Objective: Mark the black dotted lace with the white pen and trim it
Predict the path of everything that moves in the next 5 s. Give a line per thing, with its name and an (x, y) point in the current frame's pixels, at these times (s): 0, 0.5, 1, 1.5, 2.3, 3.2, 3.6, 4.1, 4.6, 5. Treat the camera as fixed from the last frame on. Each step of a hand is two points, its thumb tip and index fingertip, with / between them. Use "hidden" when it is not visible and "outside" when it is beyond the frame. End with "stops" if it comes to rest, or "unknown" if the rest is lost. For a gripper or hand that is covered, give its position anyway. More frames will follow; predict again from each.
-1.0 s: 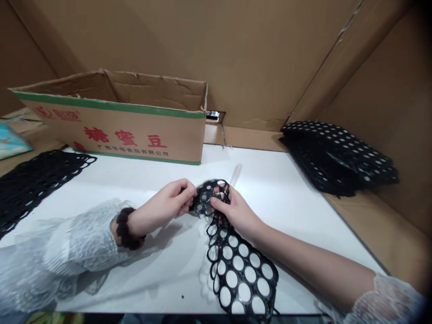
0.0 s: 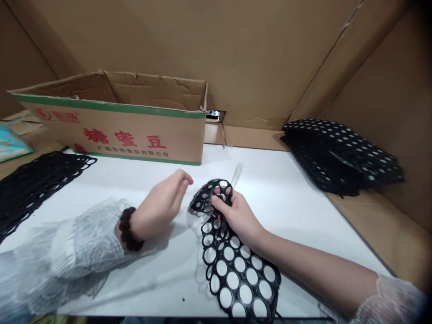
black lace sheet with large holes: (233, 257) (228, 259) (230, 255) (234, 260) (234, 259) (231, 259) (229, 259) (228, 265) (230, 267) (230, 259)
small black rings: hidden hidden (191, 168) (143, 99) hidden hidden hidden hidden hidden hidden
small black rings: hidden hidden hidden hidden (189, 178) (176, 167) hidden hidden hidden (191, 187)
left hand: (189, 184)/(191, 183) (203, 201)/(196, 207) (186, 166)/(189, 170) (146, 83)/(139, 73) (189, 173)/(196, 173) (176, 172)/(186, 170) (199, 191)/(206, 191) (203, 212)/(216, 204) (198, 209)/(209, 208) (186, 186)/(195, 183)
right hand: (212, 196)/(214, 197) (205, 202)/(205, 204) (210, 193)/(207, 198) (212, 198)/(211, 199) (212, 197)/(211, 201) (213, 196)/(215, 202) (207, 195)/(207, 208) (202, 209)/(206, 231) (200, 212)/(203, 228) (210, 199)/(212, 210)

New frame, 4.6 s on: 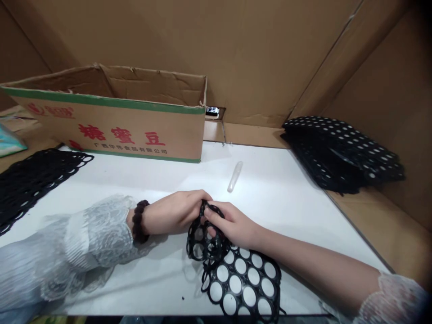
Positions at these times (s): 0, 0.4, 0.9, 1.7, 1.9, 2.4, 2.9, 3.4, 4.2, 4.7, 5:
black lace sheet with large holes: (233, 263) (233, 255) (235, 257) (235, 257) (235, 257) (233, 257) (233, 255) (233, 256) (232, 252) (232, 254) (231, 256)
small black rings: hidden (193, 184) (202, 191) (196, 181) (197, 184) (198, 190) (198, 193) (197, 196) hidden hidden (197, 194)
left hand: (200, 206)/(211, 205) (188, 182)/(197, 180) (206, 198)/(211, 192) (193, 179)/(200, 179) (199, 189)/(206, 194) (202, 191)/(209, 191) (198, 198)/(207, 193) (201, 201)/(210, 197) (187, 188)/(203, 183) (200, 195)/(212, 192) (203, 199)/(209, 196)
right hand: (203, 209)/(205, 225) (212, 195)/(214, 207) (209, 199)/(208, 204) (213, 193)/(211, 200) (202, 208)/(208, 209) (208, 200)/(212, 211) (211, 193)/(212, 206) (205, 204)/(207, 203) (214, 188)/(208, 201) (205, 198)/(210, 207) (207, 200)/(209, 205)

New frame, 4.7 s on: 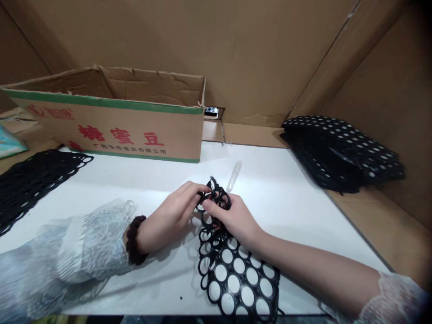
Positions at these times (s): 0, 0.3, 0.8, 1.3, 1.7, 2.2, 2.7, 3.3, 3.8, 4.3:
black lace sheet with large holes: (232, 257) (231, 258) (232, 260) (232, 259) (231, 254) (228, 253) (229, 261) (197, 232) (124, 181) outside
small black rings: hidden (197, 196) (197, 196) (197, 196) (144, 117) hidden hidden hidden hidden hidden
left hand: (199, 197)/(211, 194) (202, 201)/(209, 198) (199, 195)/(204, 203) (206, 197)/(209, 198) (160, 117)/(164, 113) (158, 81)/(165, 86) (174, 141)/(199, 172) (159, 173)/(167, 175) (36, 158)/(42, 169) outside
right hand: (204, 200)/(209, 209) (206, 202)/(209, 207) (205, 208)/(206, 211) (206, 205)/(206, 207) (210, 200)/(207, 205) (208, 200)/(209, 208) (201, 208)/(200, 206) (204, 230)/(205, 215) (202, 175)/(208, 170) (54, 120)/(56, 117)

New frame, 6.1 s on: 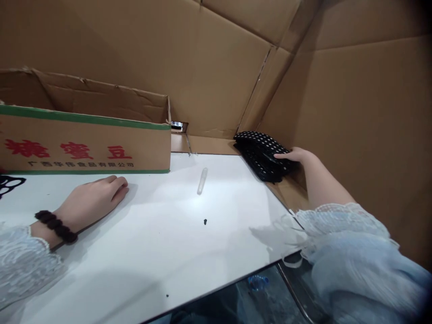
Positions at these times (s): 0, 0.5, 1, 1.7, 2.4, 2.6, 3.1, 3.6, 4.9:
black dotted lace strip: (265, 144) (265, 144) (265, 143) (266, 142) (179, 141) (141, 220) (196, 229) (197, 228) (187, 218)
white pen: (202, 181) (202, 181) (202, 181) (202, 181) (202, 181) (202, 181) (202, 181) (202, 174) (173, 192)
right hand: (274, 156)/(288, 150) (275, 156)/(288, 151) (273, 156)/(290, 147) (281, 137)/(283, 134) (225, 86)/(202, 93) (207, 145)/(194, 145) (239, 179)/(234, 172) (200, 185)/(197, 185) (171, 183)/(169, 183)

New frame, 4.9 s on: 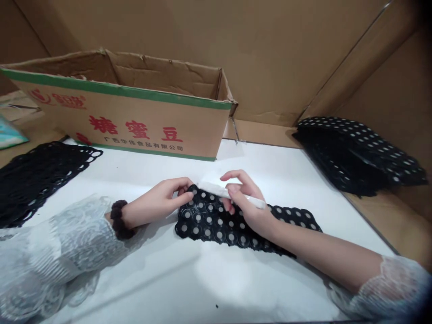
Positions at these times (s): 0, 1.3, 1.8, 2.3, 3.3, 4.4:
black dotted lace strip: (240, 225) (244, 223) (245, 222) stops
white pen: (231, 194) (223, 202) (229, 198) (227, 202) (221, 213) (229, 212)
left hand: (193, 194)/(195, 197) (194, 195)/(196, 194) (193, 180)/(197, 184) (194, 179)/(190, 187) (196, 195)/(189, 202) (192, 203)/(179, 209)
right hand: (232, 184)/(228, 182) (218, 200)/(218, 200) (222, 194)/(224, 194) (220, 198)/(222, 199) (215, 208)/(219, 216) (221, 210)/(235, 222)

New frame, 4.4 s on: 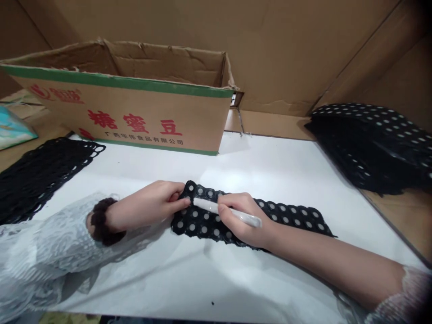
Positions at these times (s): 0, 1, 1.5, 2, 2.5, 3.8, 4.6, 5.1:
black dotted lace strip: (250, 221) (252, 217) (251, 216) (252, 216) (254, 215) (257, 215) (254, 216) (257, 219)
white pen: (226, 212) (230, 208) (226, 214) (224, 213) (224, 207) (219, 221) (222, 213) (217, 223)
left hand: (190, 200)/(176, 206) (193, 188)/(178, 196) (191, 202)/(179, 211) (190, 198)/(181, 206) (192, 193)/(183, 201) (193, 207)/(182, 219) (185, 205)/(175, 219) (189, 207)/(171, 218)
right hand: (220, 208)/(234, 221) (223, 202)/(237, 218) (219, 210)/(235, 223) (216, 207)/(226, 225) (218, 204)/(229, 220) (211, 210)/(226, 226) (218, 210)/(222, 231) (209, 211)/(222, 229)

